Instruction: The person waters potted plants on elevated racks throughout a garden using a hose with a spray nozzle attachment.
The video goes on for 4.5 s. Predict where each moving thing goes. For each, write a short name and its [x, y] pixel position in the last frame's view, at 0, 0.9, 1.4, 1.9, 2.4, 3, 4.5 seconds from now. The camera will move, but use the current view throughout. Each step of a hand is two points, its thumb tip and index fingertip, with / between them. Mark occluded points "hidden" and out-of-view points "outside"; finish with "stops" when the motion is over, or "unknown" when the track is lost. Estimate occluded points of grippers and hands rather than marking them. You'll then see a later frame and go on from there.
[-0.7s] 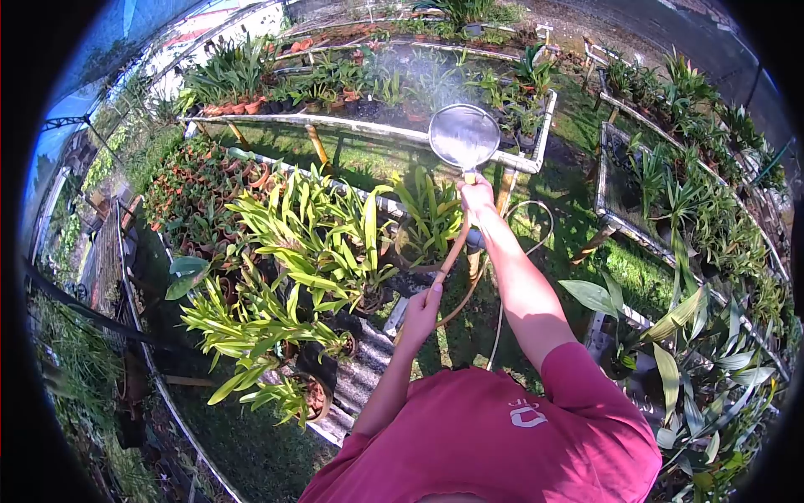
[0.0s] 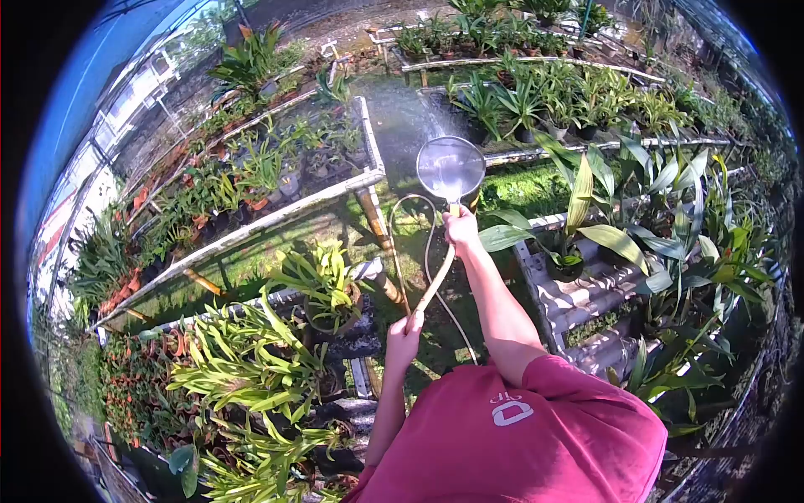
garden hose with round spray nozzle: [450, 170] [567, 190] [602, 171] [610, 152] [614, 156] [543, 173] [504, 296]
left hand: [421, 314]/[414, 333] [467, 325]/[453, 340] [516, 292]/[498, 310] [546, 274]/[529, 292] [557, 276]/[540, 295] [510, 321]/[498, 340] [489, 450]/[483, 460]
right hand: [444, 215]/[447, 208] [537, 234]/[544, 228] [572, 204]/[576, 201] [584, 188]/[589, 185] [587, 193]/[590, 190] [529, 217]/[531, 212] [495, 329]/[495, 318]

